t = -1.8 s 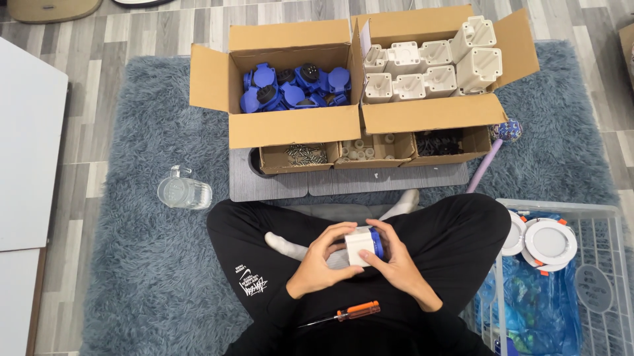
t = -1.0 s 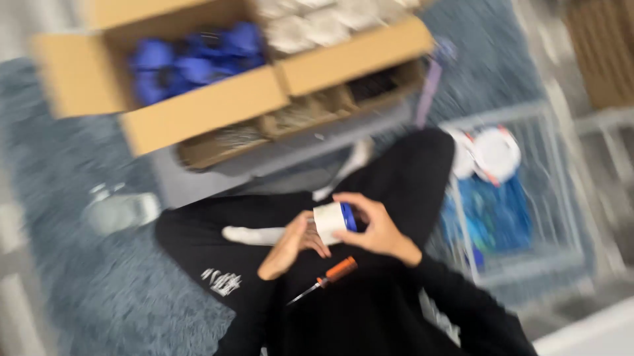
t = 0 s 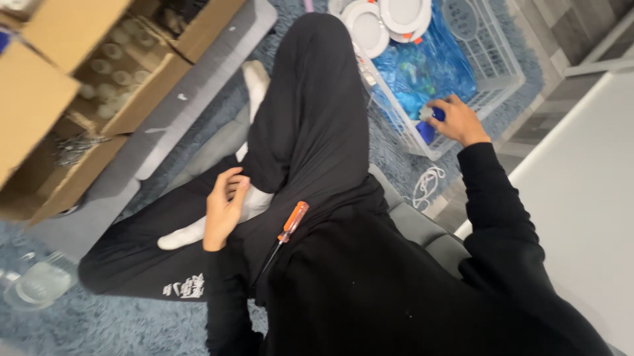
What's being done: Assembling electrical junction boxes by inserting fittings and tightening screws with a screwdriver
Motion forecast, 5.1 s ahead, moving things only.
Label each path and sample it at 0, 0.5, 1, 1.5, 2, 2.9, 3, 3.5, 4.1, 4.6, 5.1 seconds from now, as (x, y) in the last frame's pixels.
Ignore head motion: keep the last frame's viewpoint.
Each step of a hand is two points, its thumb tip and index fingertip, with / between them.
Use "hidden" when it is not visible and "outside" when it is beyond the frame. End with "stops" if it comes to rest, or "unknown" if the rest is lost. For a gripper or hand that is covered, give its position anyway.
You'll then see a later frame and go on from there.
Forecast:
assembled white junction box with blue lid: (432, 114) (428, 114) hidden hidden hidden (413, 129) stops
blue flip-lid socket with black core: outside outside outside outside outside (128, 173) (135, 167) (155, 151) stops
left hand: (245, 181)/(241, 170) (248, 178)/(243, 169) (99, 179)/(74, 157) (23, 57)/outside outside (167, 173)/(114, 155) (172, 166)/(120, 150) (187, 146)/(143, 135) (188, 149)/(147, 136) (190, 145)/(145, 133) (190, 145)/(143, 133)
right hand: (430, 120)/(429, 106) (415, 124)/(430, 101) (349, 45)/(353, 15) (286, 52)/(290, 28) (284, 45)/(289, 24) (192, 124)/(169, 103) (192, 123)/(170, 100) (217, 98)/(199, 75) (192, 1)/outside outside (169, 5)/outside

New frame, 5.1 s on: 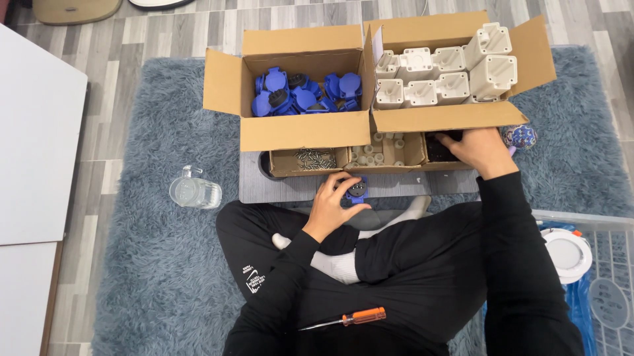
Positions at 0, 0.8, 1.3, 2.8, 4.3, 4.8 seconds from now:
black rubber gasket: hidden hidden hidden (360, 210) (362, 191) (361, 186)
left hand: (371, 205)/(360, 178) (370, 204)/(360, 178) (371, 204)/(361, 178) (361, 217)/(367, 216) (353, 196)/(356, 195) (354, 191)/(356, 189)
right hand: (437, 141)/(455, 120) (433, 145)/(449, 124) (440, 143)/(450, 135) (376, 208)/(373, 197) (374, 196)/(370, 194) (372, 188)/(369, 187)

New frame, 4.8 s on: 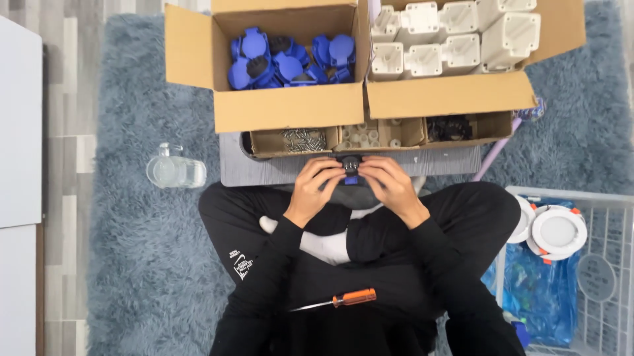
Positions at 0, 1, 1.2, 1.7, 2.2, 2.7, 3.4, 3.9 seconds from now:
blue flip-lid socket with black core: (351, 168) (350, 170) (349, 171) (347, 170) (346, 171) (345, 173) (351, 202) (351, 212)
black rubber gasket: (351, 167) (350, 170) (349, 172) (346, 172) (345, 174) (344, 176) (351, 204) (351, 217)
left hand: (342, 172)/(345, 171) (340, 178)/(343, 178) (340, 181)/(341, 182) (354, 186)/(334, 168) (352, 188)/(329, 173) (351, 189)/(329, 175) (353, 218)/(337, 196) (340, 209)/(342, 201)
right hand: (362, 169)/(359, 169) (364, 173)/(359, 174) (362, 176)/(359, 176) (364, 176)/(358, 175) (358, 179)/(356, 179) (357, 183)/(355, 181) (363, 193)/(363, 187) (362, 205)/(365, 196)

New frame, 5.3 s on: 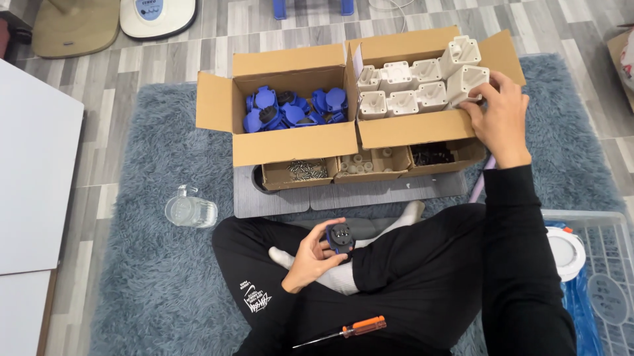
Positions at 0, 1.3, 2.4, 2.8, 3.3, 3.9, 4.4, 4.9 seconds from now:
blue flip-lid socket with black core: (340, 238) (329, 244) (341, 245) (318, 242) (316, 233) (314, 231) (312, 233) (310, 237)
white plastic junction box housing: (468, 85) (348, 247) (353, 244) (328, 236) (319, 223) (322, 224) (323, 229) (321, 234)
left hand: (344, 262)/(340, 221) (328, 255)/(335, 224) (344, 259)/(343, 230) (331, 241)/(329, 213) (327, 232)/(317, 209) (324, 227)/(318, 212) (321, 226)/(321, 215) (318, 229)/(322, 218)
right hand: (464, 106)/(473, 100) (344, 263)/(346, 231) (341, 259)/(347, 229) (322, 251)/(320, 227) (348, 172)/(355, 159) (344, 155)/(358, 148) (337, 158)/(354, 152) (353, 225)/(352, 216)

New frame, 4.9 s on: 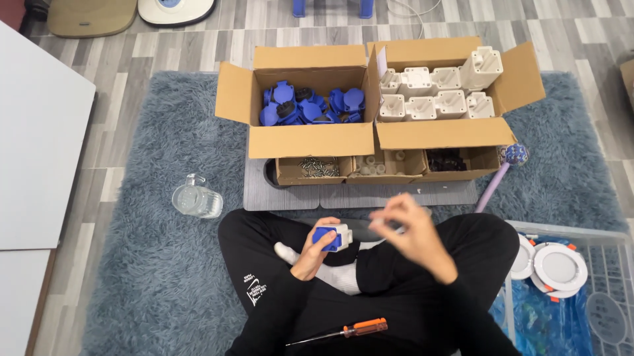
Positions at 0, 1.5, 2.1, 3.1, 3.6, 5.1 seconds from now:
blue flip-lid socket with black core: (327, 238) (350, 260) (354, 258) (348, 249) (348, 212) (347, 200)
white plastic junction box housing: (339, 235) (348, 244) (355, 242) (351, 238) (346, 220) (345, 206)
orange-handled screwdriver: (347, 331) (347, 331) (347, 331) (347, 331) (347, 331) (393, 184)
small translucent white fitting: (377, 222) (364, 244) hidden hidden hidden hidden
left hand: (336, 230)/(340, 220) (366, 265)/(348, 231) (370, 264)/(357, 228) (362, 253)/(353, 230) (358, 228)/(347, 201) (361, 208)/(340, 191)
right hand: (374, 229)/(374, 219) (365, 245)/(361, 246) (368, 248)/(364, 243) (369, 242)/(364, 259) (361, 277)/(389, 287) (416, 190)/(442, 178)

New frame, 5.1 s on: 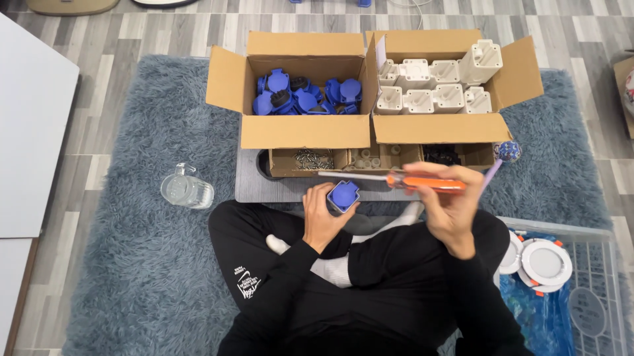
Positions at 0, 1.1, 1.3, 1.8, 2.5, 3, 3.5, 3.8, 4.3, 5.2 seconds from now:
orange-handled screwdriver: (394, 180) (395, 155) (398, 153) (403, 154) (402, 158) (409, 160) (415, 165) (418, 165) (404, 159) (371, 168)
small metal screw: hidden hidden (320, 154) (322, 154) (321, 160) (327, 162) (337, 179) (360, 196) (362, 187) (355, 191)
left hand: (357, 203)/(336, 186) (322, 158)/(317, 147) (320, 155)/(320, 149) (319, 153)/(320, 148) (324, 161)/(318, 157) (326, 162)/(326, 158) (336, 180)/(337, 176) (362, 204)/(359, 187) (359, 213)/(348, 184) (355, 212)/(346, 189)
right hand: (417, 187)/(443, 175) (421, 156)/(439, 145) (424, 154)/(441, 145) (430, 154)/(447, 145) (430, 157)/(446, 147) (437, 157)/(453, 147) (437, 166)/(464, 134) (434, 161)/(467, 115) (414, 159)/(439, 120) (369, 166)/(370, 127)

